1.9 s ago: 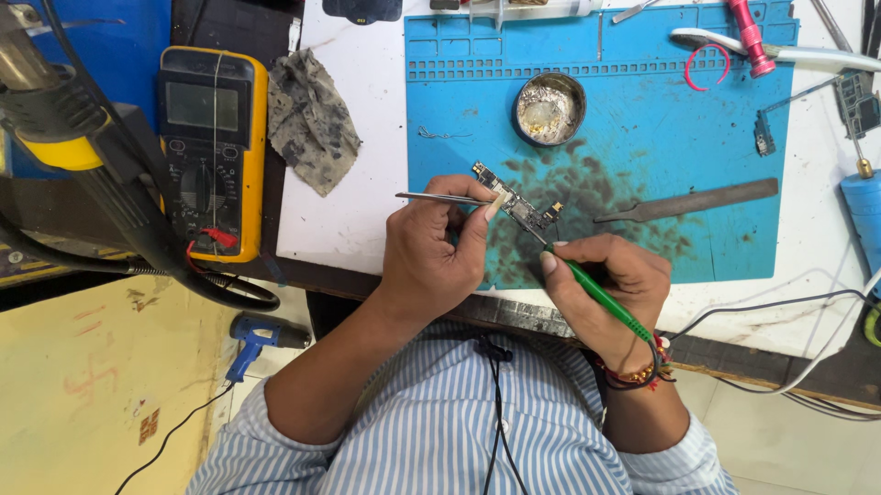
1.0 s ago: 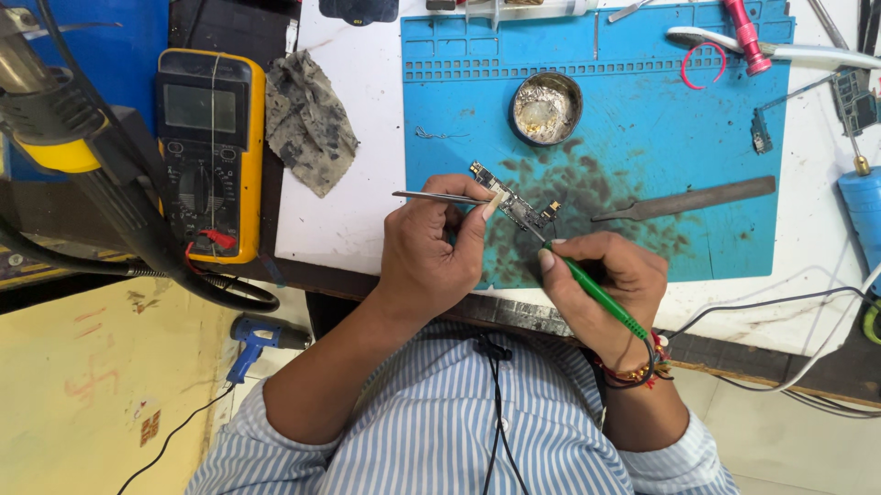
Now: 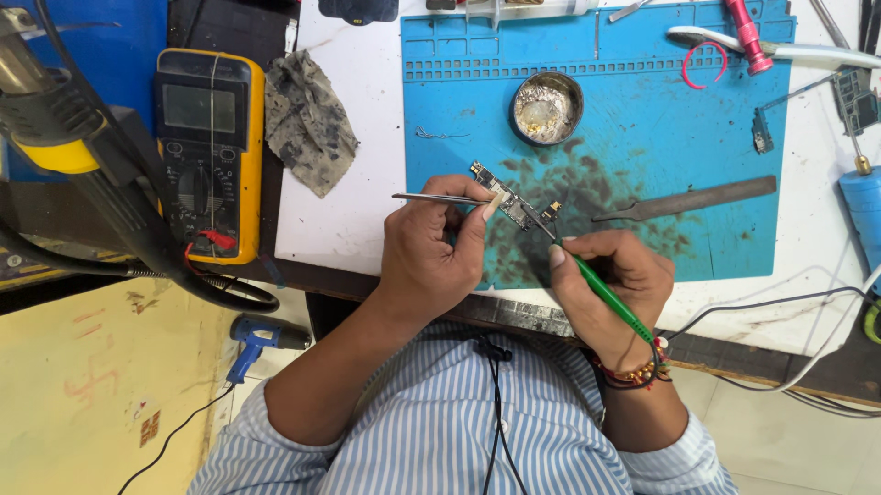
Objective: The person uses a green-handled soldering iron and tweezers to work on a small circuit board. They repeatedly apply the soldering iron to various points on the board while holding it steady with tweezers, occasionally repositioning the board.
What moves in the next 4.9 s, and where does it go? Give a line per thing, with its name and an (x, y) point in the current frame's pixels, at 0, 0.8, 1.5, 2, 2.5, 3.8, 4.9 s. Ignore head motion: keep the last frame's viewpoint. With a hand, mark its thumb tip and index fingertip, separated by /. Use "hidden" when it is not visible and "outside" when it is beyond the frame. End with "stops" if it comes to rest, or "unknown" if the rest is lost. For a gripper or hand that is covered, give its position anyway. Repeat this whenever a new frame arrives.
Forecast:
green-handled soldering iron: (595, 281) (592, 287) (586, 286) (587, 283) (590, 280) (606, 283) (620, 275)
small circuit board: (513, 202) (516, 202) (516, 202) (516, 202) (513, 202) (514, 203) (547, 203)
right hand: (559, 250)/(571, 246) (556, 253)/(569, 252) (550, 253)/(564, 251) (551, 252)/(563, 248) (551, 252)/(564, 248) (567, 247)/(571, 232) (595, 243)/(605, 223)

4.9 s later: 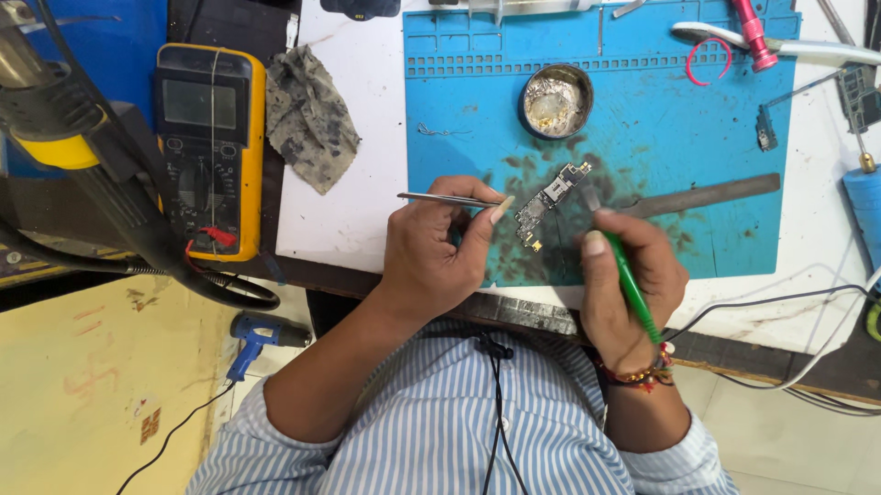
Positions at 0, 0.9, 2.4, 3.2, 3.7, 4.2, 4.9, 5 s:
green-handled soldering iron: (624, 272) (601, 285) (599, 286) (604, 286) stops
right hand: (599, 240)/(609, 220) (572, 252)/(585, 248) (571, 252)/(583, 250) (575, 252)/(587, 249) stops

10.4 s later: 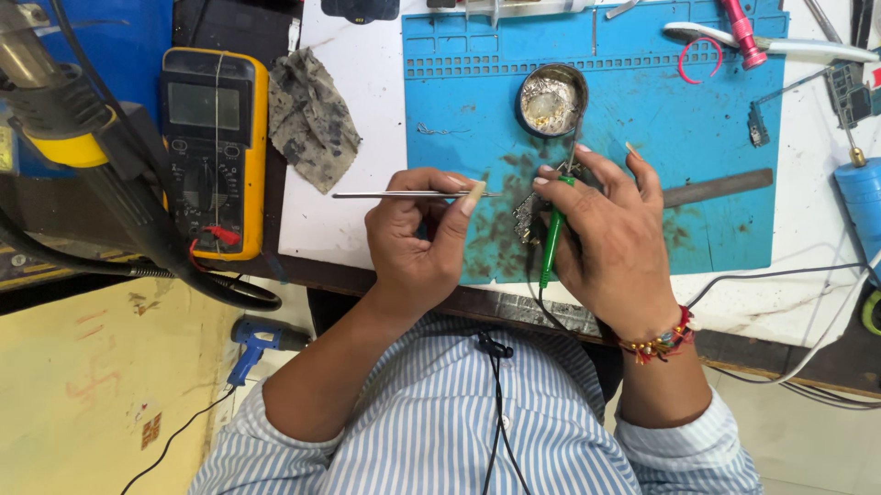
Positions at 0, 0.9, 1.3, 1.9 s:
green-handled soldering iron: (557, 217) (615, 264) (601, 275) (593, 276)
metal tweezers: (413, 194) (441, 193) (446, 196) (448, 196)
left hand: (467, 199)/(454, 184) (488, 201)/(481, 192) stops
right hand: (557, 222)/(542, 183) (587, 230)/(588, 192) (564, 239)/(577, 235) (557, 241)/(567, 237)

